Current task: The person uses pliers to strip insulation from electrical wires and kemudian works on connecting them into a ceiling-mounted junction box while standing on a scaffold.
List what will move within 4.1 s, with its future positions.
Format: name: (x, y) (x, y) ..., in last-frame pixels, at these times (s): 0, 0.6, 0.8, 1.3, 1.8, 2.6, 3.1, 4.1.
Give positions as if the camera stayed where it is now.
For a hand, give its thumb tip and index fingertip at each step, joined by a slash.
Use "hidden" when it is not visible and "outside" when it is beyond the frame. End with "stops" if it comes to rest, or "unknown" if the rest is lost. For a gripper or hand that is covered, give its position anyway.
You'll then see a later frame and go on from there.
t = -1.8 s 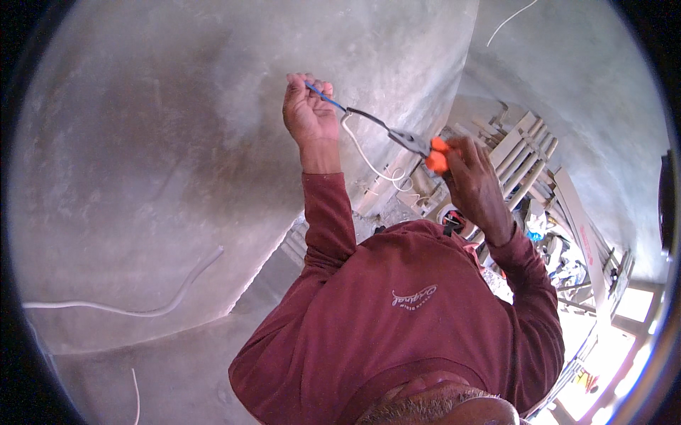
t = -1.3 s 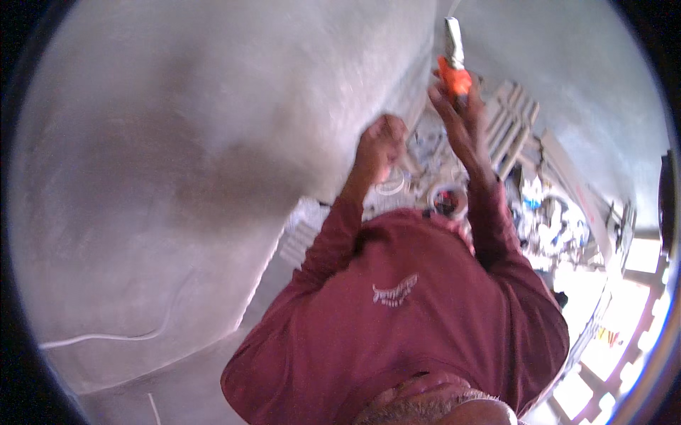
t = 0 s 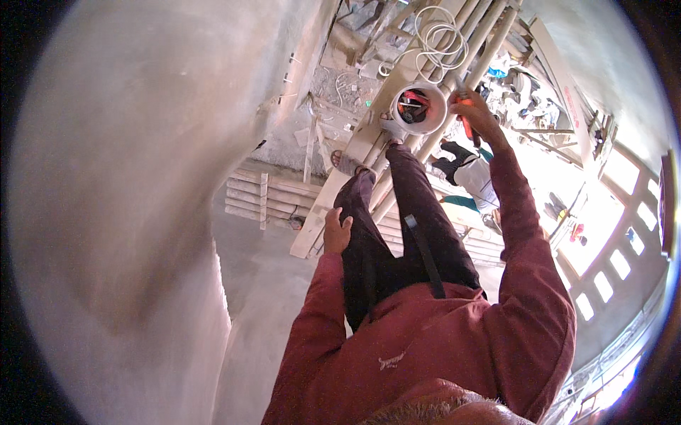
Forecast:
orange-handled pliers: (467, 115) (407, 55) (413, 59) (441, 43) (565, 87) (640, 100) (587, 127) (656, 198)
white electrical cable: (436, 45) (443, 47) (439, 49) (437, 45) (499, 51) (538, 89) (547, 51) (547, 10)
left hand: (349, 217)/(340, 208) (330, 198)/(322, 196) (331, 195)/(324, 193) (348, 183)/(344, 182) (402, 71)/(411, 91) (348, 101)/(360, 93) (572, 167)/(555, 130) outside
right hand: (453, 105)/(452, 99) (388, 63)/(390, 59) (395, 62)/(398, 59) (439, 44)/(441, 38) (541, 77)/(554, 71) unknown

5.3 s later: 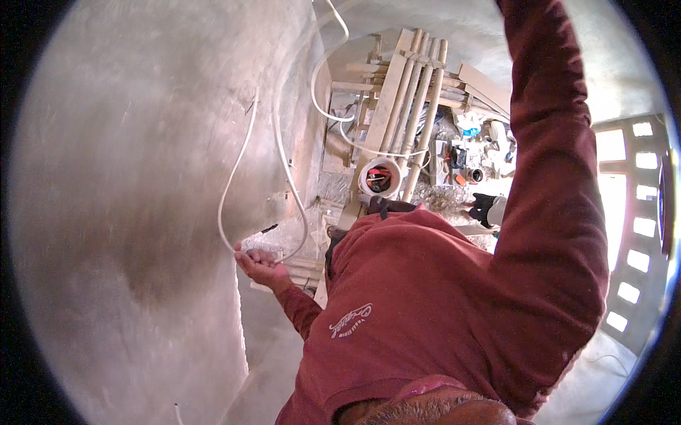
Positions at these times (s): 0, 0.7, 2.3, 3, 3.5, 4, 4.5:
orange-handled pliers: hidden (312, 140) (306, 204) (283, 186) (161, 286) (149, 298) (180, 217)
white electrical cable: (285, 159) (281, 158) (227, 250) (221, 338) (241, 357) (251, 362) (264, 313)
left hand: (236, 253)/(238, 243) (271, 218)/(271, 208) (104, 256)/(110, 237) (162, 285)/(159, 271) (178, 318)/(180, 302) (181, 319)/(185, 305) (186, 256)/(178, 261)

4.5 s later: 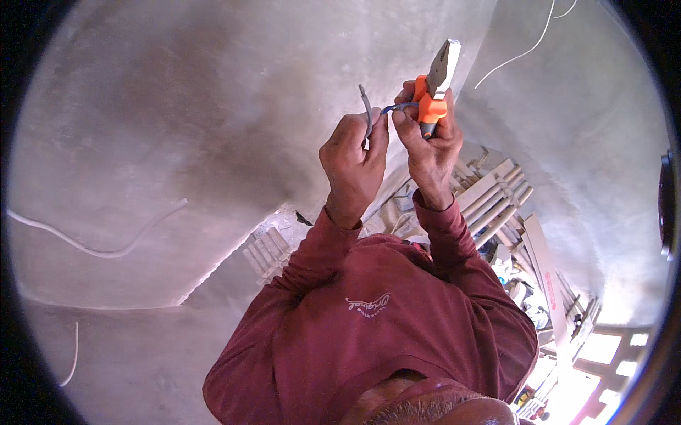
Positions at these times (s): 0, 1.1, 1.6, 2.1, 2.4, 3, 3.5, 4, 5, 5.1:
orange-handled pliers: (432, 96) (409, 94) (409, 125) (389, 89) (373, 94) (407, 75) (399, 75) (432, 80) (412, 95) (408, 96)
white electrical cable: (381, 202) (375, 187) (365, 163) (369, 188) (366, 190) (399, 171) (401, 169) (386, 198) (364, 198) (365, 204)
left hand: (381, 119)/(375, 115) (377, 100)/(376, 102) (329, 74)/(334, 83) (409, 148)/(406, 149) (389, 146)/(386, 155) (371, 115)/(361, 109) (379, 112)/(381, 115) (409, 111)/(406, 106) (331, 109)/(332, 107) (348, 112)/(347, 110)
right hand: (398, 116)/(407, 92) (389, 118)/(391, 97) (402, 141)/(404, 126) (389, 107)/(377, 98) (379, 119)/(363, 105) (392, 95)/(398, 82) (386, 99)/(382, 93) (414, 97)/(418, 88) (407, 104)/(407, 99) (402, 108)/(399, 103)

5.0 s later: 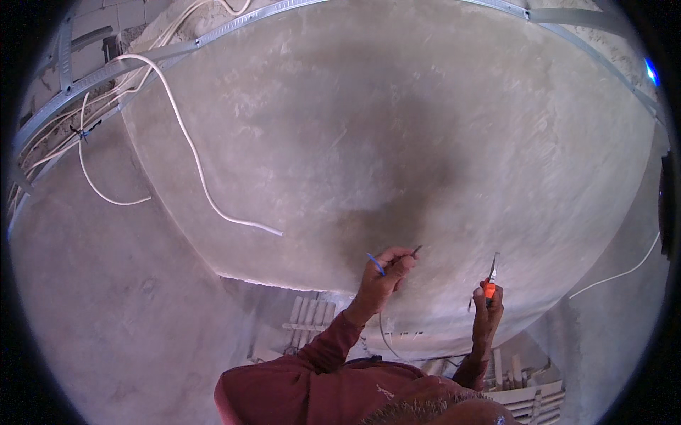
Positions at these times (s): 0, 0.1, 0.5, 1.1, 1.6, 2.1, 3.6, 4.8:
orange-handled pliers: (488, 286) (482, 285) (440, 265) (372, 259) (386, 245) (364, 270) (412, 261) (398, 296)
white electrical cable: (383, 335) (380, 339) (360, 342) (319, 313) (305, 298) (314, 310) (344, 296) (342, 275)
left hand: (410, 262)/(414, 261) (420, 272)/(423, 270) (416, 279)/(414, 276) (359, 273)/(367, 286) (354, 266)/(358, 281) (374, 293)/(374, 306) (367, 219)/(405, 234) (377, 229)/(389, 235)
right hand: (479, 291)/(483, 286) (470, 292)/(472, 287) (420, 274)/(426, 270) (353, 272)/(360, 262) (360, 264)/(370, 253) (343, 285)/(348, 272) (392, 273)/(397, 266) (391, 314)/(385, 300)

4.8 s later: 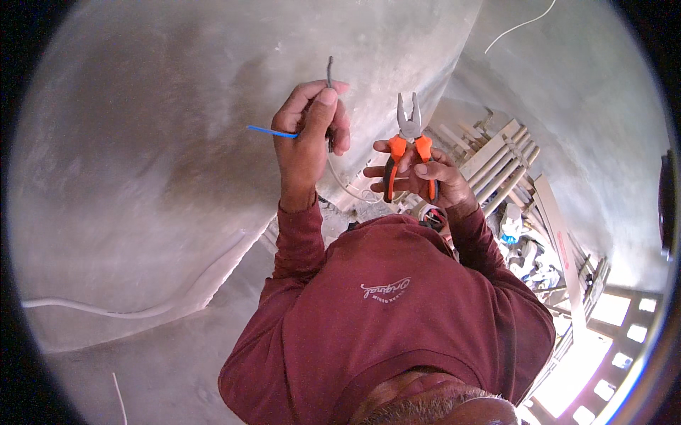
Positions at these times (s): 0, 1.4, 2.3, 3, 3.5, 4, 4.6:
orange-handled pliers: (410, 145) (415, 118) (407, 102) (386, 87) (439, 52) (423, 48) (433, 66)
white electrical cable: (340, 183) (364, 217) (367, 204) (369, 198) (370, 192) (364, 190) (354, 205)
left hand: (330, 91)/(344, 87) (389, 114)/(389, 108) (397, 106)/(381, 95) (396, 99)/(361, 99) (374, 78)/(355, 87) (381, 94)/(356, 88) (386, 93)/(384, 94)
right hand: (423, 169)/(399, 160) (413, 147)/(412, 127) (405, 133)/(408, 112) (389, 117)/(387, 98) (411, 81)/(413, 55) (402, 73)/(402, 55) (420, 96)/(407, 77)

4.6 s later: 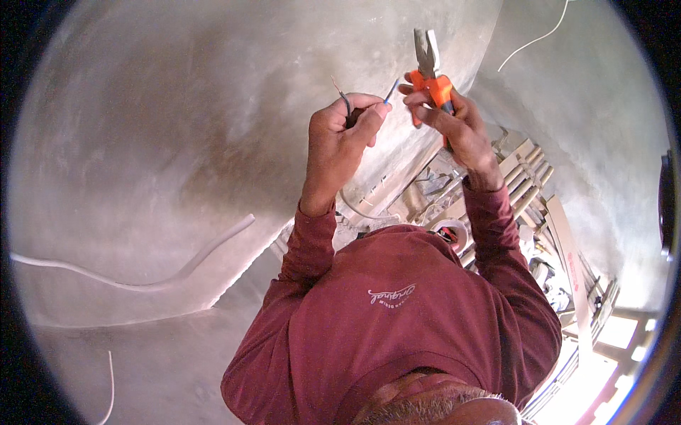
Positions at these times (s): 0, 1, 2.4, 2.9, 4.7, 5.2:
orange-handled pliers: (432, 82) (407, 115) (403, 118) (396, 108) (448, 120) (404, 151)
white electrical cable: (354, 209) (357, 197) (358, 220) (353, 206) (364, 195) (357, 196)
left hand: (386, 107)/(386, 109) (381, 106)/(380, 105) (377, 115)/(381, 116) (366, 103)/(368, 107) (327, 78)/(347, 70) (305, 54)/(317, 37)
right hand: (419, 110)/(408, 93) (400, 141)/(398, 125) (400, 145)/(405, 132) (393, 137)/(394, 115) (433, 140)/(445, 110) (376, 156)/(375, 143)

